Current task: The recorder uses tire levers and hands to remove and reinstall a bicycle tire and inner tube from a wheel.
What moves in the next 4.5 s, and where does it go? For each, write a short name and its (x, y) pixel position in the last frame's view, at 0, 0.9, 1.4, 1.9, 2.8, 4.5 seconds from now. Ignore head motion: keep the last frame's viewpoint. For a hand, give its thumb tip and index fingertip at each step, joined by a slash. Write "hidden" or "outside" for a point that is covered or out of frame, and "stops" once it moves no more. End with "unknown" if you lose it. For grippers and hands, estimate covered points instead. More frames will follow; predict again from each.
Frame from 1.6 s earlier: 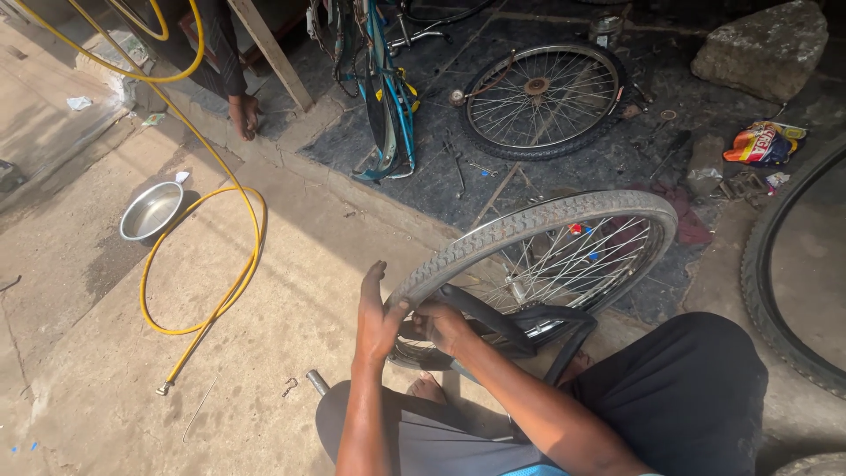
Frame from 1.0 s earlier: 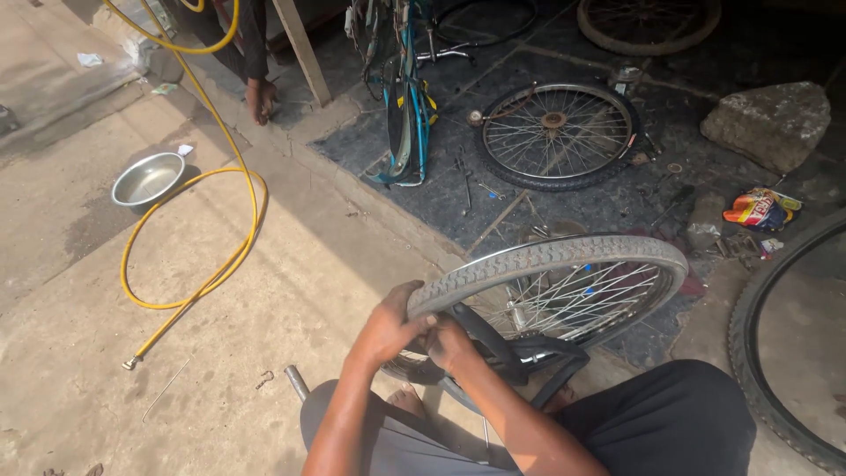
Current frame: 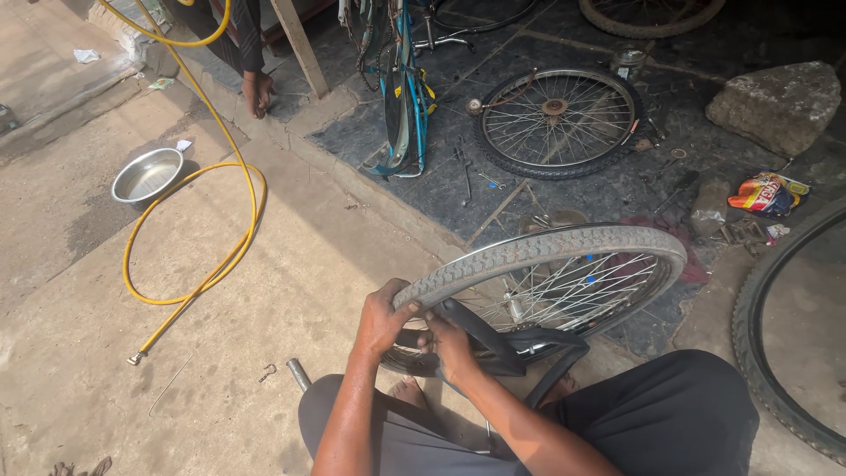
spoked metal bicycle wheel: (524, 304) (513, 321) (526, 322) (516, 310) (510, 308) (523, 293)
grey bicycle tire: (531, 249) (513, 262) (520, 280) (518, 273) (499, 257) (482, 234)
black rubber inner tube: (502, 349) (477, 371) (466, 385) (452, 367) (487, 356) (506, 378)
left hand: (418, 304)/(409, 289) (419, 306)/(411, 303) (411, 294)/(418, 309) (412, 300)/(415, 315) (430, 331)/(399, 281) (419, 300)/(409, 272)
right hand: (428, 315)/(420, 315) (489, 361)/(479, 352) (441, 326)/(452, 316) (431, 320)/(439, 317) (386, 350)/(393, 324) (476, 429)/(478, 428)

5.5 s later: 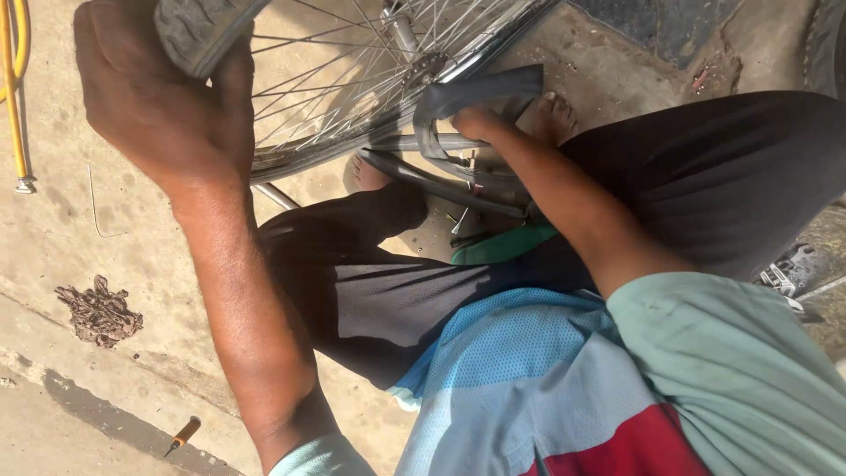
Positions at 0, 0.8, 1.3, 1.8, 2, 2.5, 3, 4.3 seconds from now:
spoked metal bicycle wheel: (407, 46) (408, 148) (430, 142) (429, 125) (419, 87) outside outside outside
grey bicycle tire: (211, 24) (384, 102) (427, 110) (431, 79) (423, 10) outside outside outside
black rubber inner tube: (449, 145) (473, 168) stops
left hand: (240, 55)/(162, 4) (377, 151)/(328, 106) (401, 147)/(394, 115) (402, 117)/(399, 83) (396, 33)/(387, 3) outside outside outside
right hand: (458, 127)/(460, 128) (406, 157)/(371, 78) (454, 139)/(452, 80) (454, 108)/(465, 67) (442, 37)/outside outside outside outside

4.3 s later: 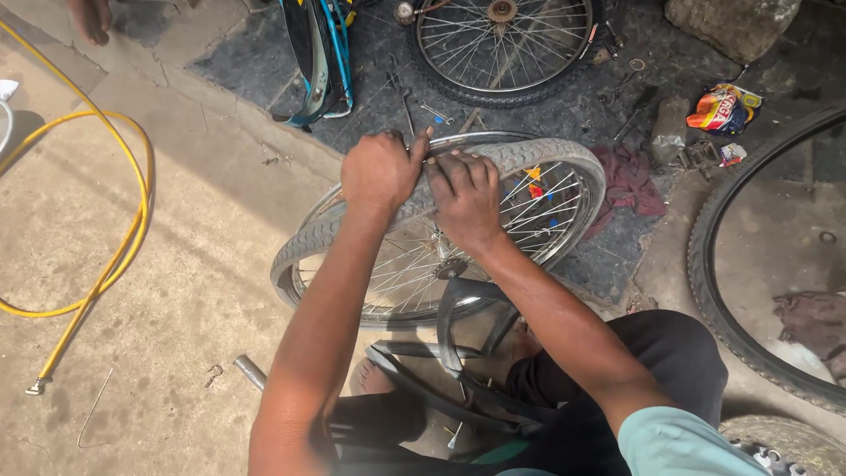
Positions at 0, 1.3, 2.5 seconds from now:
spoked metal bicycle wheel: (446, 254) (463, 278) (455, 285)
grey bicycle tire: (420, 198) (508, 187) (452, 229)
left hand: (432, 132)/(400, 155) (433, 149)/(415, 170) (476, 170)/(442, 177)
right hand: (437, 187)/(431, 165) (465, 233)/(463, 202) (476, 218)/(468, 200)

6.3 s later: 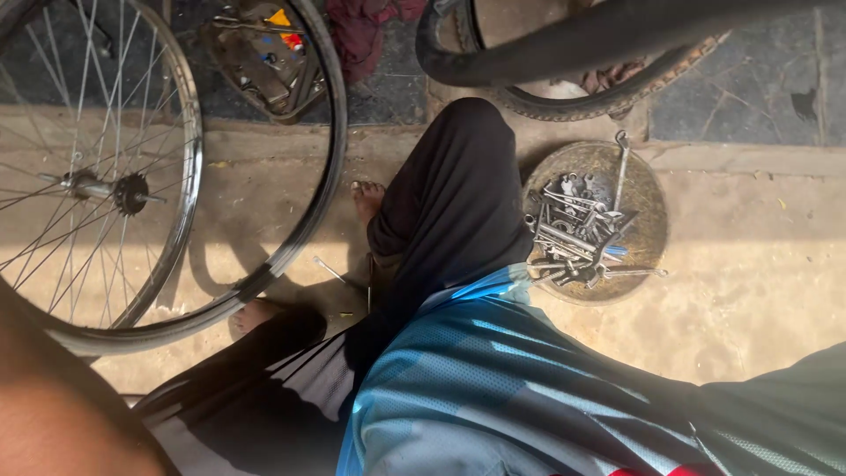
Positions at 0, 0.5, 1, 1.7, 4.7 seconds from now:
spoked metal bicycle wheel: hidden hidden hidden (72, 239) (24, 207)
grey bicycle tire: hidden hidden hidden (140, 77) outside
black rubber inner tube: hidden hidden (348, 191) (270, 294) (270, 294)

